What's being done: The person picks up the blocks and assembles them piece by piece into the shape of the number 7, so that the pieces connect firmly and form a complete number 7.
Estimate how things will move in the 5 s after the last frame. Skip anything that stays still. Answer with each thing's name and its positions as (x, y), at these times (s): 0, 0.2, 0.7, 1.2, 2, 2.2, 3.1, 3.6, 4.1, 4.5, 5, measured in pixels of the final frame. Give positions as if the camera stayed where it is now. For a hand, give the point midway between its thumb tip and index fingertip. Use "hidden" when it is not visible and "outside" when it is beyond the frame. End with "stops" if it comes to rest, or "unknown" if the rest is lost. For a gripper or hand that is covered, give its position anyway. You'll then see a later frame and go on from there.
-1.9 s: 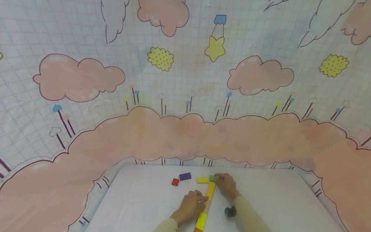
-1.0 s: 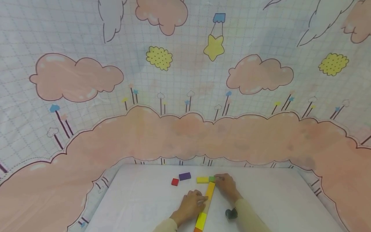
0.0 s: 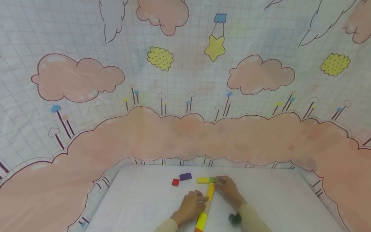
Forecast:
left hand: (204, 201) (204, 201) (204, 201) (199, 190) (195, 180) stops

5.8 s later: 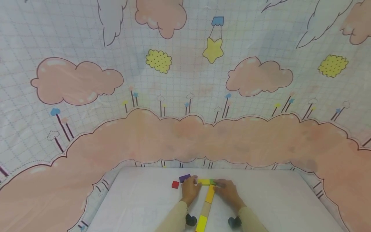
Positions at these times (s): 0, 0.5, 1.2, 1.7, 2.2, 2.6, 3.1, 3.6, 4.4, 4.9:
left hand: (196, 180) (193, 186) (193, 207) (180, 197) (175, 183) (174, 180) (177, 176) (178, 177) (181, 179) (183, 179)

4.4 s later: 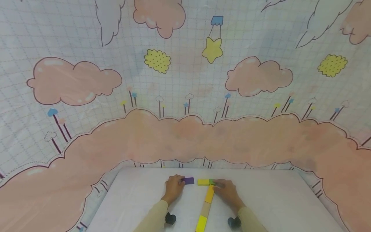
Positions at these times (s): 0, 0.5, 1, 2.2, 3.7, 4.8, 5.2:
left hand: (181, 179) (182, 180) (184, 180) (185, 181) (180, 178) (170, 184) (172, 186)

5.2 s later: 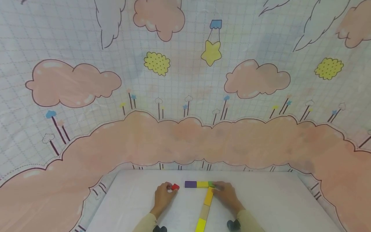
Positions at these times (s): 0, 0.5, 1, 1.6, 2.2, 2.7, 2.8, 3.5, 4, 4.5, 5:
red cube block: (175, 188) (177, 186) (178, 185) (180, 185) stops
left hand: (171, 188) (172, 186) (173, 184) (175, 183) stops

